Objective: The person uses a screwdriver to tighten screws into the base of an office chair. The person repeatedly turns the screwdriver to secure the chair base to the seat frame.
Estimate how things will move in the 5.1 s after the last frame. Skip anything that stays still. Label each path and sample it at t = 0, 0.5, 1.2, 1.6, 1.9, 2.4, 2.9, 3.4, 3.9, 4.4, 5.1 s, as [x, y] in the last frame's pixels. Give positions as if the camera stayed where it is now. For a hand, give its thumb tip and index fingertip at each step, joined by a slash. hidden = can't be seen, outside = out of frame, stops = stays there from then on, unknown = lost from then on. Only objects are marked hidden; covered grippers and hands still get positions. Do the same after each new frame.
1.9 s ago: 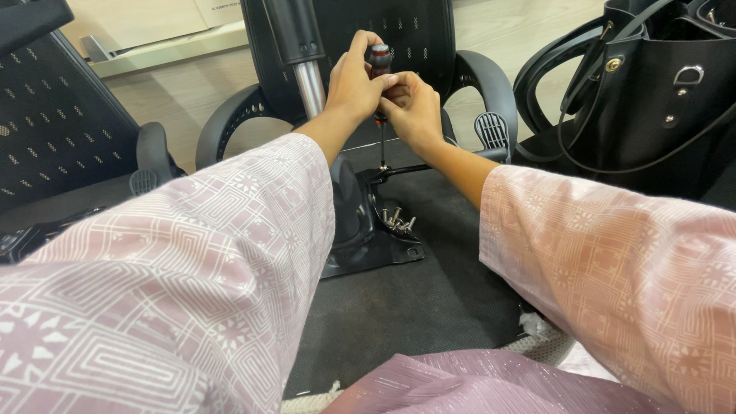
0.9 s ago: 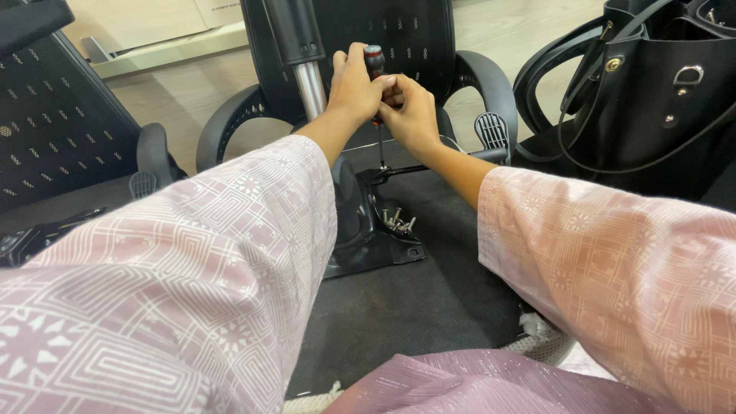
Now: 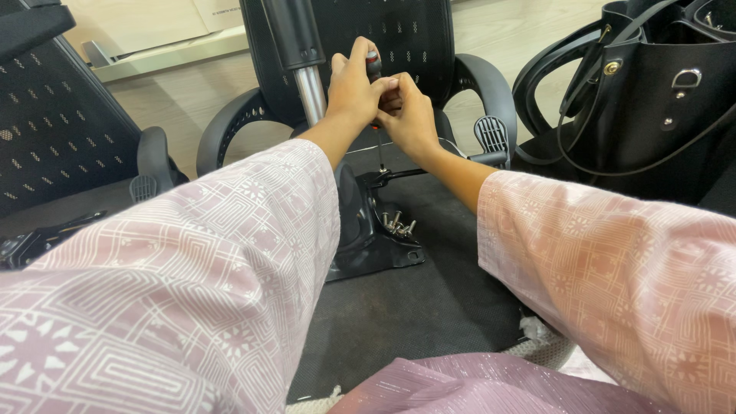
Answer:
left hand: [393, 81]/[376, 58] [387, 70]/[372, 53] [380, 74]/[369, 48] [387, 77]/[360, 58] [377, 79]/[366, 62] [380, 82]/[354, 70] [384, 79]/[348, 62] [372, 78]/[354, 66] [386, 79]/[352, 70] [374, 79]/[353, 52] [381, 75]/[364, 50]
right hand: [369, 107]/[385, 88] [372, 103]/[384, 84] [375, 106]/[376, 86] [372, 104]/[377, 94] [376, 101]/[380, 79] [370, 113]/[372, 103] [363, 115]/[370, 97] [373, 109]/[371, 97] [368, 109]/[373, 99] [374, 106]/[372, 92] [377, 104]/[380, 91]

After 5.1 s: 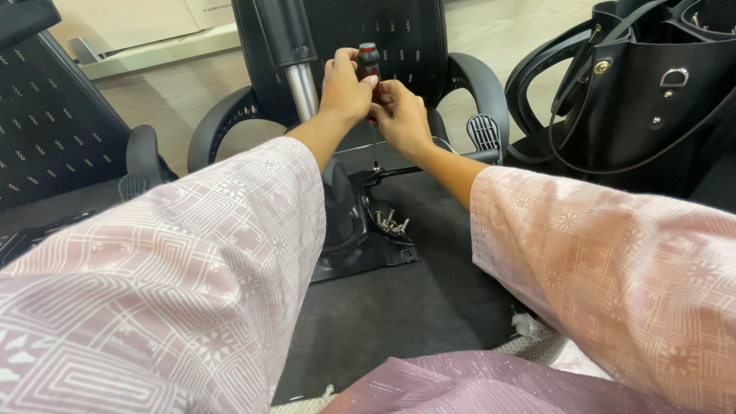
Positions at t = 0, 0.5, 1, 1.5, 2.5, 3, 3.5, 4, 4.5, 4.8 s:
left hand: [375, 75]/[357, 51] [379, 82]/[352, 61] [378, 82]/[351, 67] [381, 85]/[351, 68] [382, 86]/[356, 74] [375, 82]/[371, 51] [377, 73]/[371, 36] [374, 71]/[364, 47] [380, 80]/[360, 60] [378, 77]/[375, 30]

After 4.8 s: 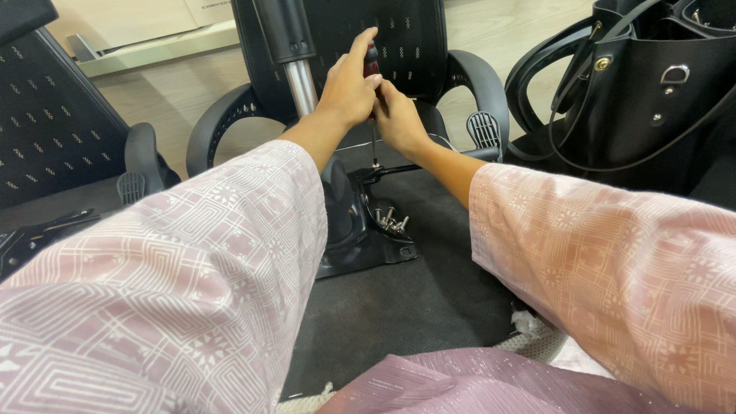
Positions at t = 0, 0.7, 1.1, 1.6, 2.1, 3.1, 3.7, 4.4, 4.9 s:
left hand: [377, 75]/[374, 28] [372, 75]/[373, 35] [375, 78]/[367, 54] [388, 82]/[361, 53] [372, 64]/[372, 60] [380, 77]/[361, 49] [381, 80]/[364, 57] [375, 74]/[365, 47] [371, 61]/[361, 34]
right hand: [373, 97]/[369, 87] [368, 101]/[368, 88] [359, 114]/[366, 100] [360, 113]/[372, 99] [362, 113]/[365, 86] [362, 110]/[368, 95] [361, 105]/[364, 94] [370, 102]/[367, 87] [371, 102]/[372, 87]

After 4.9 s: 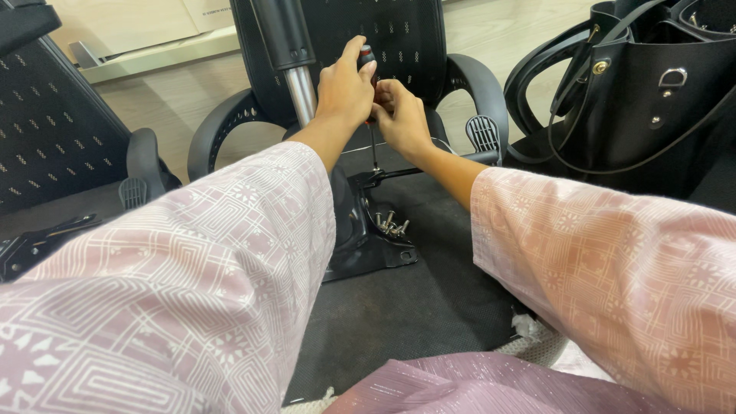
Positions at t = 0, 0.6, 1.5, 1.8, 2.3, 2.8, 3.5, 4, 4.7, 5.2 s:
left hand: [372, 64]/[362, 38] [378, 73]/[373, 43] [383, 78]/[366, 52] [374, 79]/[372, 35] [384, 75]/[372, 47] [369, 82]/[371, 48] [375, 81]/[369, 49] [368, 85]/[360, 33] [382, 82]/[370, 48] [375, 81]/[364, 48]

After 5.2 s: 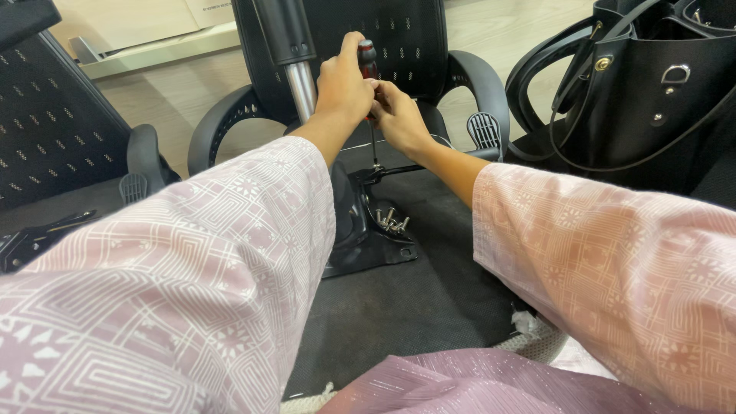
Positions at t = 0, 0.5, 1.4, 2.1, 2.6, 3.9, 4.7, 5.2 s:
red and black screwdriver: [371, 101] [372, 100] [371, 103] [369, 105] [370, 107] [236, 125] [258, 182] [258, 183]
small silver screw: [377, 167] [377, 165] [377, 167] [376, 167] [375, 167] [364, 148] [365, 133] [405, 216]
left hand: [374, 78]/[363, 44] [378, 75]/[368, 19] [381, 76]/[366, 36] [383, 82]/[374, 52] [385, 82]/[376, 50] [162, 106]/[149, 95] [207, 192]/[213, 195] [205, 188]/[216, 197]
right hand: [368, 101]/[365, 90] [366, 102]/[371, 96] [372, 100]/[375, 85] [360, 134]/[371, 113] [378, 172]/[379, 157] [396, 159]/[360, 141] [362, 131]/[360, 129] [409, 209]/[403, 203]

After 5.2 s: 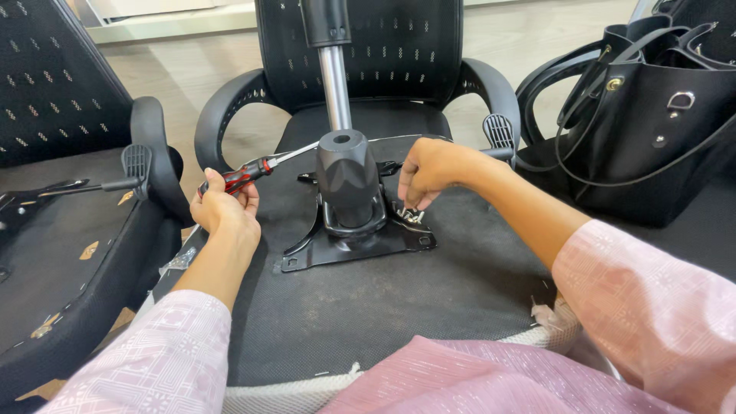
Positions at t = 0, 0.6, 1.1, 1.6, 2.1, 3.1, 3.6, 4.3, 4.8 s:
red and black screwdriver: [260, 168] [221, 143] [282, 118] [290, 112] [287, 114] [294, 113] [288, 116] [294, 113] [290, 118]
left hand: [206, 168]/[215, 178] [166, 134]/[151, 147] [271, 84]/[253, 58] [287, 78]/[275, 57] [281, 79]/[274, 62] [294, 82]/[286, 67] [286, 71]/[275, 60] [288, 73]/[287, 65] [286, 77]/[283, 69]
right hand: [412, 202]/[406, 197] [342, 104]/[340, 110] [289, 150]/[283, 142] [290, 140]/[289, 137] [285, 142]/[286, 139] [286, 111]/[295, 106] [287, 109]/[278, 115] [296, 101]/[283, 110] [313, 105]/[337, 148]

